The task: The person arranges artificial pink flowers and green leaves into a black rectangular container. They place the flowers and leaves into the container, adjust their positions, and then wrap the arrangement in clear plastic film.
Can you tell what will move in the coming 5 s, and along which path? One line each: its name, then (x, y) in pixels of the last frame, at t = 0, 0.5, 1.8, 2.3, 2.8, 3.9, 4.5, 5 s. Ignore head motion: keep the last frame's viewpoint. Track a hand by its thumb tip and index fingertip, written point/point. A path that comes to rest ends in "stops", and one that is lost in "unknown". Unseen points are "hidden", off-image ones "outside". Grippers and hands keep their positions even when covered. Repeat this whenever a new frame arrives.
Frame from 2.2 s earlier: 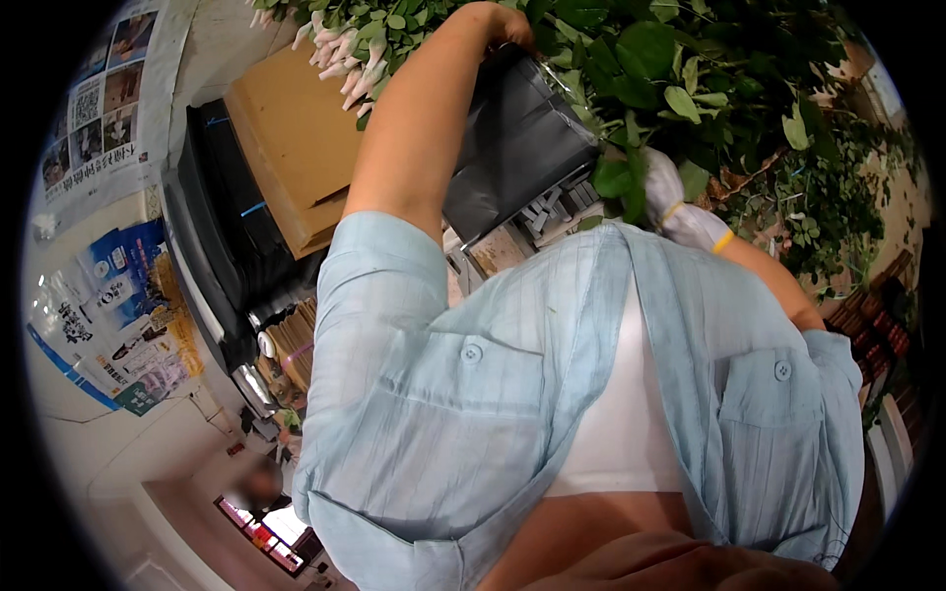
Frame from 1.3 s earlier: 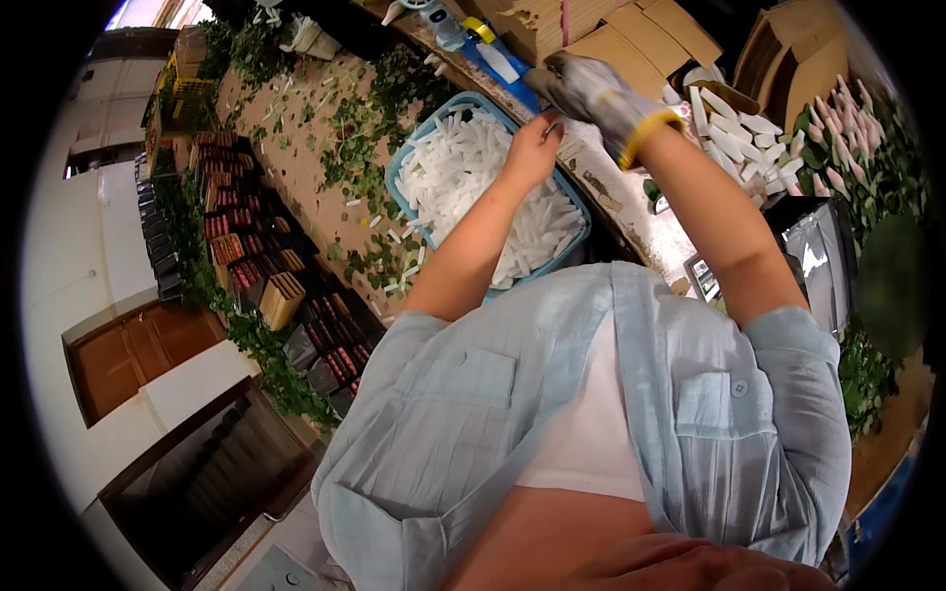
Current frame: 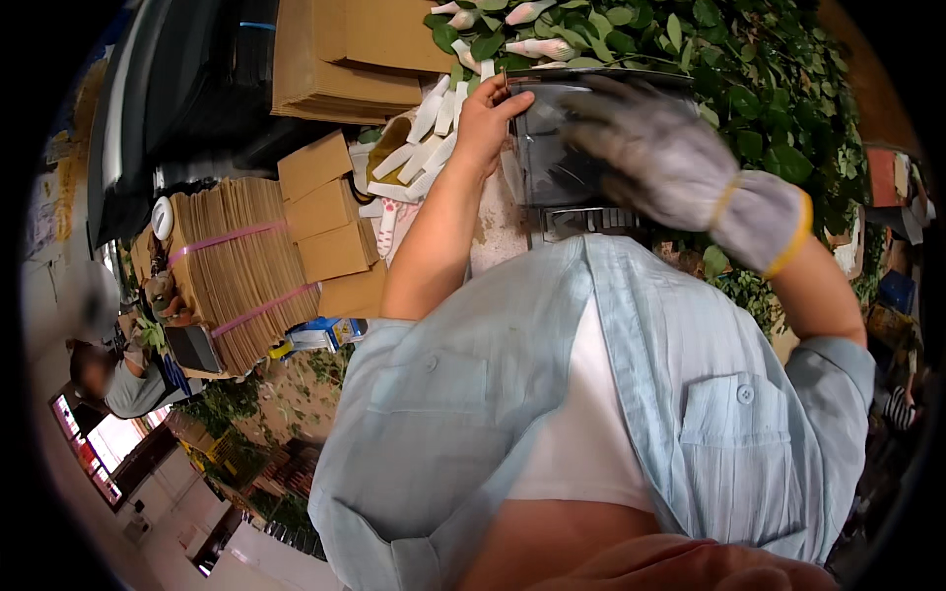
rose bouquet in black wrap and clear film: (591, 136) (614, 122) (812, 523) (699, 546) (527, 574) (441, 515) (444, 506) (447, 503)
strip of clear tape: hidden hidden hidden (698, 550) (527, 570) hidden hidden hidden
left hand: (529, 97)/(522, 79) (493, 164)/(485, 147) (818, 535)/(841, 543) (747, 513)/(762, 537) (581, 553)/(566, 569) (448, 496)/(453, 508) (454, 499)/(463, 508) (456, 497)/(459, 475)
right hand: (622, 169)/(592, 136) (534, 199)/(526, 177) (832, 523)/(854, 497) (698, 587)/(714, 575) outside (421, 531)/(423, 530) (433, 509)/(438, 502) (436, 515)/(442, 519)

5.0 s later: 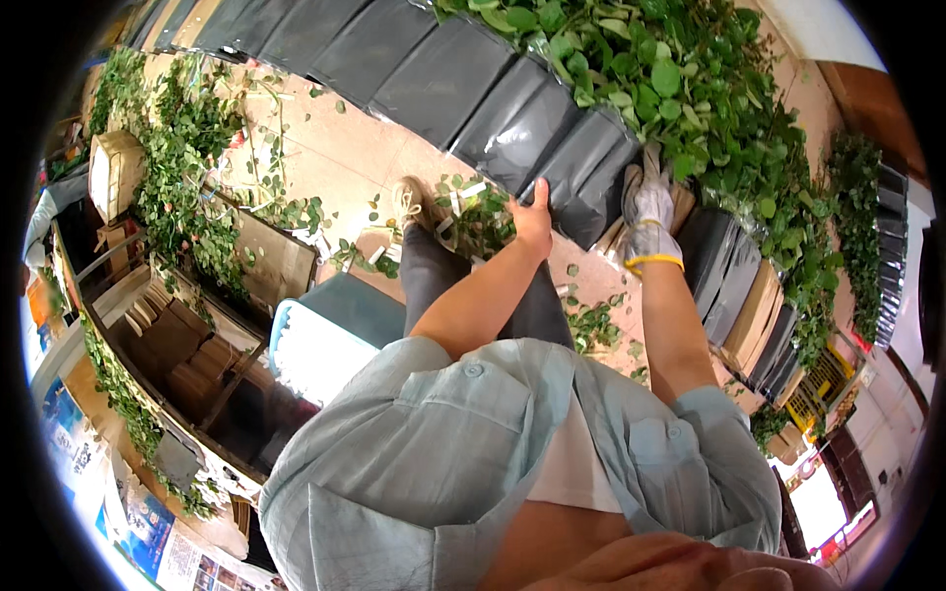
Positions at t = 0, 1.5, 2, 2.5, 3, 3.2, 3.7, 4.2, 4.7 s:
small brown cardboard piece: hidden hidden (275, 516) (269, 526) (282, 512) (271, 522) (216, 501) (185, 468) (185, 471)
black corrugated wrapping sheet: hidden hidden hidden hidden outside outside (131, 543) (178, 455) (184, 453)
left hand: (539, 179)/(516, 188) (322, 362)/(333, 364) (274, 507)/(277, 508) (259, 511)/(264, 520) (265, 488)/(276, 507) (259, 498)/(270, 517) (224, 496)/(231, 487) (192, 456)/(197, 450) (206, 454)/(204, 458)
right hand: (643, 174)/(652, 147) (156, 194)/(161, 189) (162, 394)/(170, 395) (169, 483)/(173, 480) (241, 578)/(247, 583) outside (140, 549)/(145, 552) (137, 482)/(143, 481) (184, 453)/(187, 449)

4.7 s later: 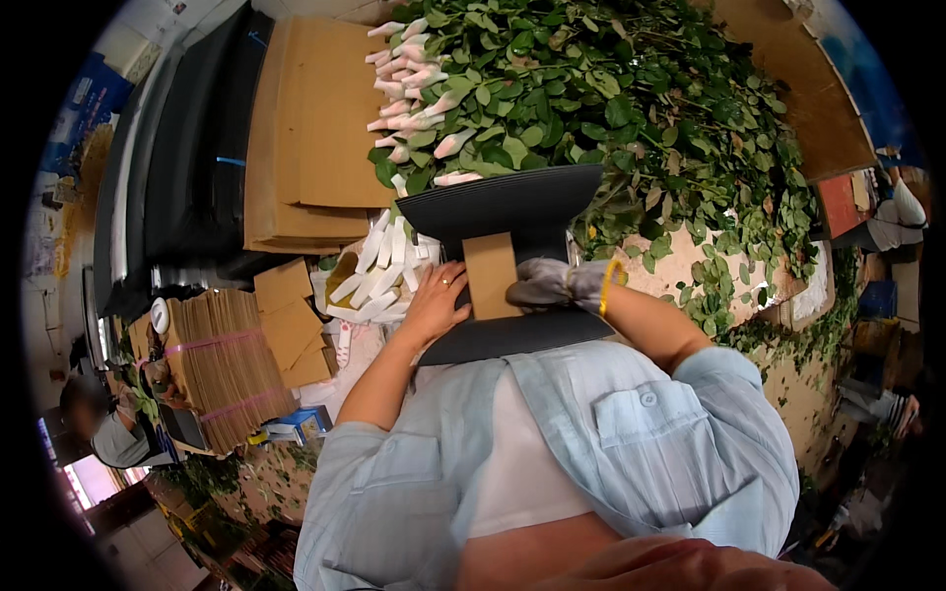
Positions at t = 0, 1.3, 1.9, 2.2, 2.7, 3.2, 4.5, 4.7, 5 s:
black corrugated wrapping sheet: (517, 254) (517, 249) (523, 275) (525, 260) stops
sprig of withered brown leaves: hidden hidden hidden (514, 70) (514, 70) (514, 70) (494, 78) (491, 80) (454, 63)
left hand: (468, 305)/(468, 272) (478, 311)/(505, 258) (504, 331)/(509, 279) (503, 328)/(509, 297) (496, 309)/(503, 299) (496, 331)/(504, 318) (487, 325)/(497, 314) stops
right hand: (512, 290)/(510, 297) (530, 331)/(512, 315) (536, 247)/(512, 221) (562, 66)/(560, 68) (600, 210)/(597, 201) (543, 25)/(539, 13) (546, 73)/(546, 66) (531, 78)/(528, 67) (542, 39)/(531, 24)

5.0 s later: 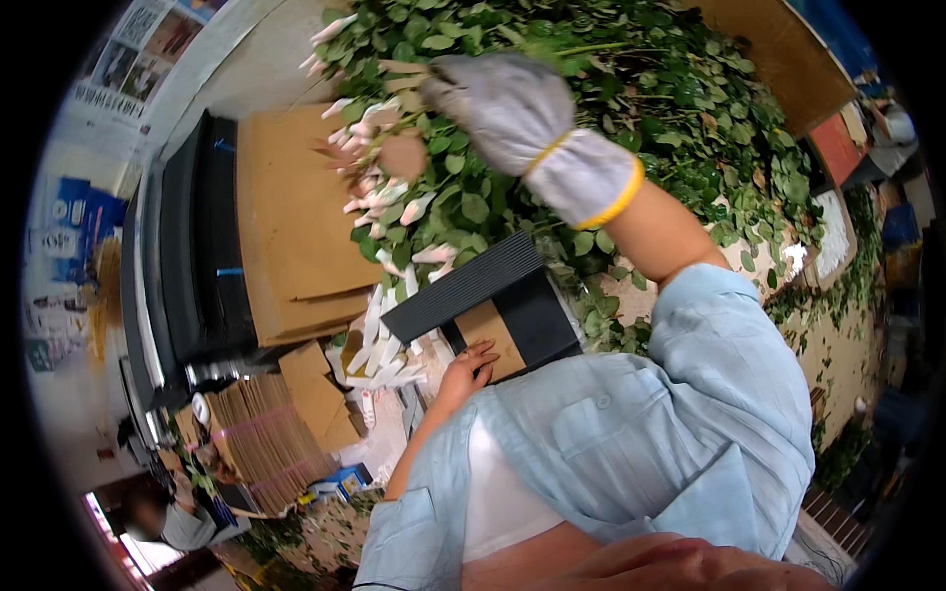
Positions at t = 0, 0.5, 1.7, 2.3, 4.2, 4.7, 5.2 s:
bunch of pink roses in white net sleeves: hidden hidden (448, 33) (437, 95) hidden hidden hidden
single rose in white net sleeve: hidden hidden hidden hidden (281, 208) (423, 268) (478, 230)
left hand: (489, 368)/(497, 357) (491, 357)/(500, 349) (502, 372)/(508, 359) (498, 370)/(504, 360) (260, 233)/(267, 213) (394, 289)/(401, 276) (451, 239)/(453, 228)
right hand: (458, 100)/(442, 88) (776, 189)/(778, 169) (440, 21)/(446, 0) (375, 119)/(391, 110) unknown

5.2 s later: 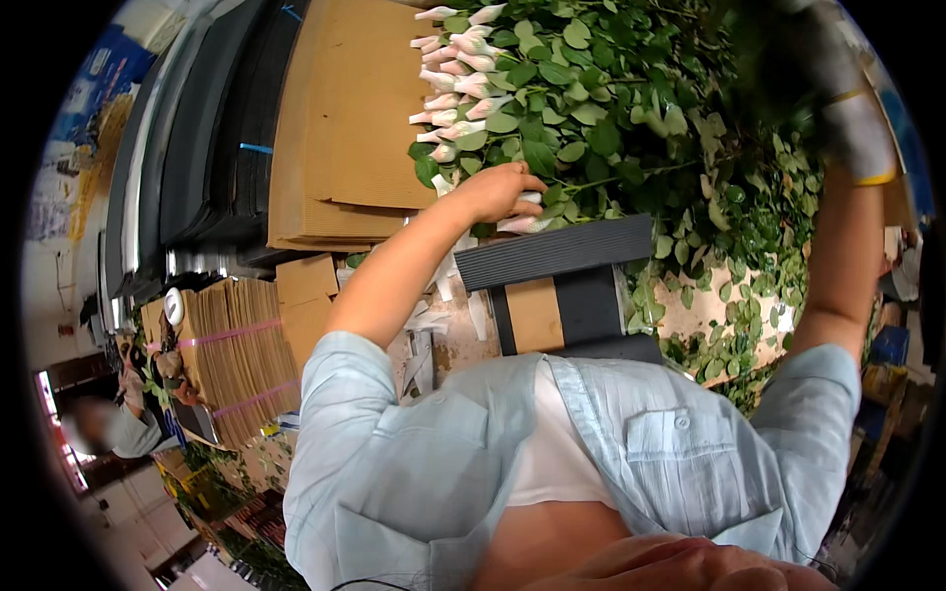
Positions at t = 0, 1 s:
left hand: (524, 190)/(527, 180) (503, 6)/(510, 32)

